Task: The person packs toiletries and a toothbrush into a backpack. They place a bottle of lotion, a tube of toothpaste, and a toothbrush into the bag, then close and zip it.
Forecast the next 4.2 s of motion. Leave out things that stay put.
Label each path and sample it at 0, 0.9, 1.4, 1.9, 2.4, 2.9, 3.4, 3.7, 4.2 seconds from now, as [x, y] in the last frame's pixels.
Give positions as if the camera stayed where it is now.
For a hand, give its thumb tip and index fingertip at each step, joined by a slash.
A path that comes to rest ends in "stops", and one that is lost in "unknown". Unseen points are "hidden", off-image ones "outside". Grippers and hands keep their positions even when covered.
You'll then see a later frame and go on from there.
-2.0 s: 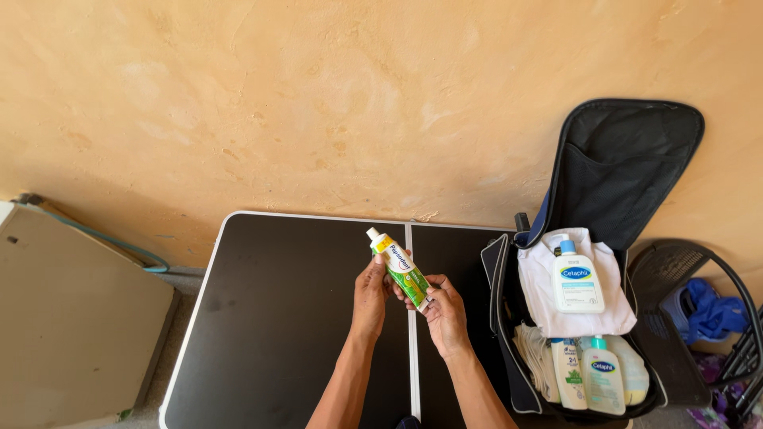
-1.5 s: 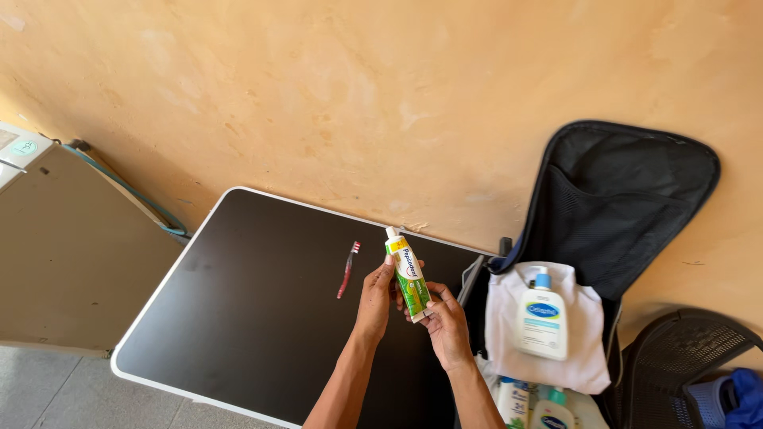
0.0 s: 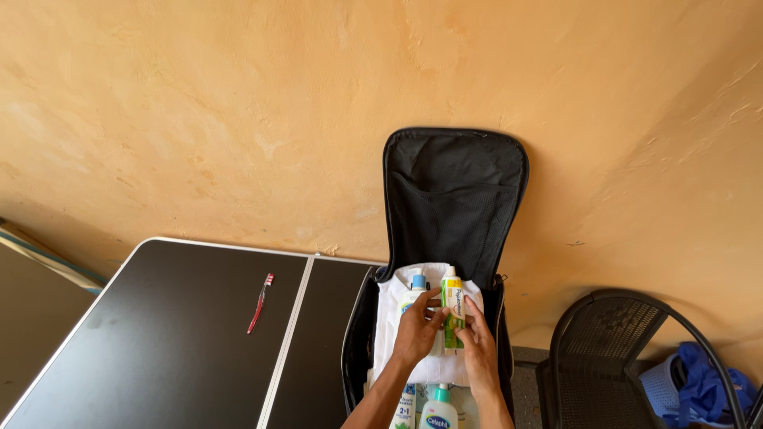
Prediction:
white Cetaphil bottle with blue pump: [415, 309] [428, 315] [427, 322] [424, 321] stops
left hand: [448, 309]/[441, 288] [434, 309]/[432, 296] [434, 316]/[429, 302] [422, 310]/[412, 287] [422, 296]/[413, 274] [353, 296]/[345, 274] [230, 288]/[227, 269] [200, 287]/[199, 268] [245, 305]/[249, 294]
right hand: [460, 328]/[465, 299] [459, 329]/[465, 306] [460, 333]/[470, 310] [462, 321]/[472, 295] [459, 304]/[471, 280] [394, 303]/[406, 272] [270, 293]/[283, 264] [240, 295]/[251, 267] [264, 311]/[277, 292]

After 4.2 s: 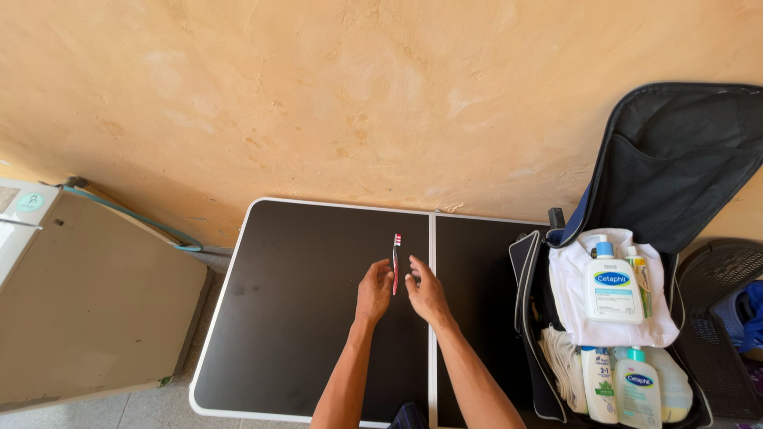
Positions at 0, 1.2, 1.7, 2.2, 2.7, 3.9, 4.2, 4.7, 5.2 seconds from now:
red and white toothbrush: [396, 265] [400, 268] [404, 259] [413, 248] [416, 257] [401, 266] [400, 286] [428, 260] [420, 264]
left hand: [390, 271]/[387, 260] [391, 290]/[395, 281] [404, 288]/[402, 276] [413, 289]/[415, 279] [410, 295]/[423, 289] [383, 273]/[391, 269] [379, 257]/[386, 245] [379, 269]/[385, 263] [427, 309]/[421, 301]
right hand: [408, 276]/[413, 256] [395, 285]/[392, 283] [404, 265]/[400, 260] [416, 255]/[406, 245] [422, 247]/[410, 238] [405, 273]/[400, 265] [406, 297]/[399, 288] [440, 263]/[435, 252] [425, 247]/[413, 239]

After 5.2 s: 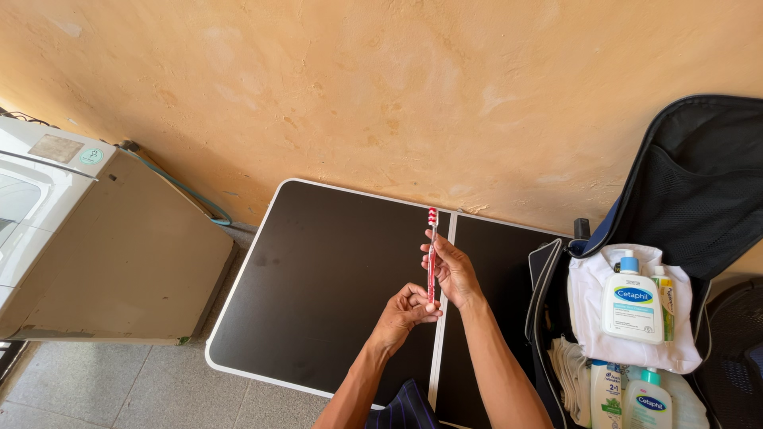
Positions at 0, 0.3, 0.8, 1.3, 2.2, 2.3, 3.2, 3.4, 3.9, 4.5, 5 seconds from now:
red and white toothbrush: [432, 260] [427, 264] [427, 267] [428, 268] [479, 286] [495, 292] [612, 318] [615, 315] [614, 299] [614, 340] [612, 373]
left hand: [432, 304]/[427, 296] [438, 308]/[433, 299] [433, 304]/[432, 298] [427, 297]/[434, 296] [495, 324]/[498, 320] [518, 334]/[520, 328] [673, 374]/[664, 365] [682, 369]/[668, 362] [654, 337]/[638, 332] [673, 379]/[654, 370] [669, 414]/[652, 402]
right hand: [439, 244]/[428, 235] [432, 244]/[419, 238] [431, 250]/[418, 244] [431, 253]/[422, 250] [495, 278]/[487, 276] [517, 286]/[508, 283] [666, 322]/[651, 317] [669, 318]/[653, 312] [663, 299]/[649, 296] [666, 343]/[651, 339] [656, 374]/[644, 370]

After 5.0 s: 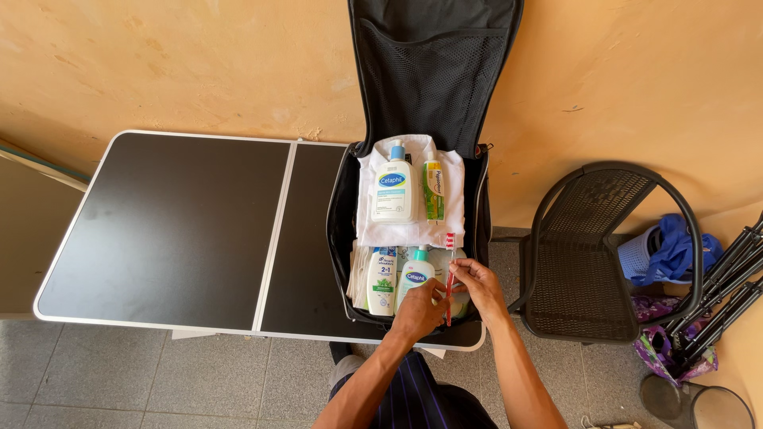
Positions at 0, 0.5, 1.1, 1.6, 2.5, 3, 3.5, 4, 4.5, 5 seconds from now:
red and white toothbrush: [449, 280] [449, 283] [448, 289] [445, 287] [160, 258] stops
black, blue and red backpack: [410, 235] [410, 235] [410, 235] [410, 235] [410, 243] [412, 244] [390, 243] [344, 239] [292, 234] [273, 232]
left hand: [450, 299]/[443, 293] [441, 279]/[436, 272] [436, 245]/[442, 242] [424, 254]/[427, 250] [343, 260]/[343, 251] [335, 259]/[340, 257] [313, 256]/[321, 255] [268, 253]/[277, 253] [218, 250]/[228, 249] [201, 246]/[213, 248]
right hand: [452, 267]/[450, 268] [449, 269]/[448, 266] [445, 273]/[446, 270] [449, 270]/[452, 262] [473, 260]/[489, 244] [473, 272]/[479, 247] [448, 272]/[452, 249] [402, 266]/[407, 245] [353, 259]/[361, 238] [336, 255]/[346, 233]

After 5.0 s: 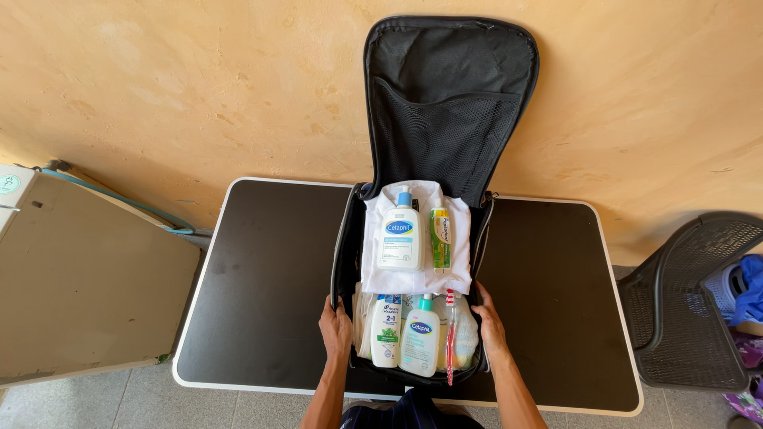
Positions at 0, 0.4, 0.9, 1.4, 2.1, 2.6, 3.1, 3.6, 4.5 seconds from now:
left hand: [337, 297]/[343, 298] [339, 303]/[340, 291] [341, 302]/[341, 291] [328, 235]/[330, 225] [340, 136]/[364, 143] [332, 168]/[358, 170] [343, 235]/[353, 231] [346, 272]/[347, 262] [356, 275]/[350, 261]
right hand: [477, 307]/[477, 283] [484, 309]/[487, 284] [484, 310]/[491, 285] [533, 249]/[516, 243] [522, 141]/[482, 159] [536, 175]/[497, 186] [501, 246]/[491, 246] [472, 292]/[467, 280] [459, 361]/[483, 320]

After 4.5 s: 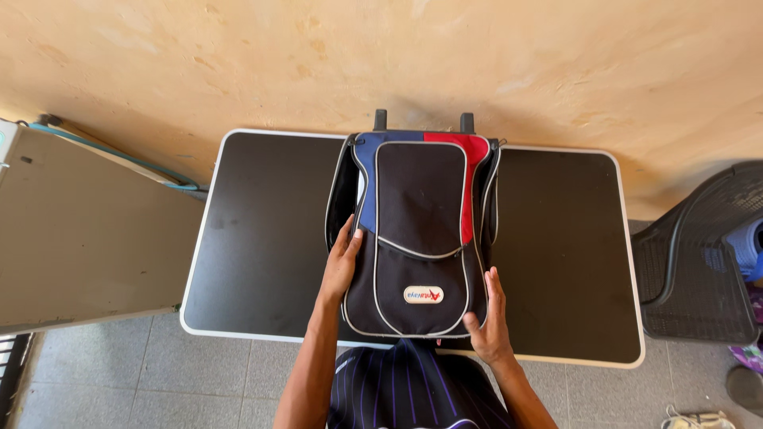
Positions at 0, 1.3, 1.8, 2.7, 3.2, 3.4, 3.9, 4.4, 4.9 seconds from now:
black, blue and red backpack: [416, 236] [411, 233] [408, 233] [416, 237] [408, 240] [405, 237] [397, 237] stops
left hand: [358, 230]/[353, 215] [358, 245]/[358, 227] [348, 205]/[346, 204] [357, 186]/[348, 193] [428, 178]/[417, 145] [439, 180]/[431, 147] [462, 152]/[466, 135] [461, 150]/[481, 147] [470, 154]/[481, 152]
right hand: [463, 315]/[490, 274] [444, 325]/[470, 282] [429, 294]/[446, 243] [360, 219]/[373, 178] [450, 175]/[467, 147] [465, 173]/[477, 146] [473, 154]/[480, 143] [477, 156]/[477, 159] [473, 168]/[476, 166]

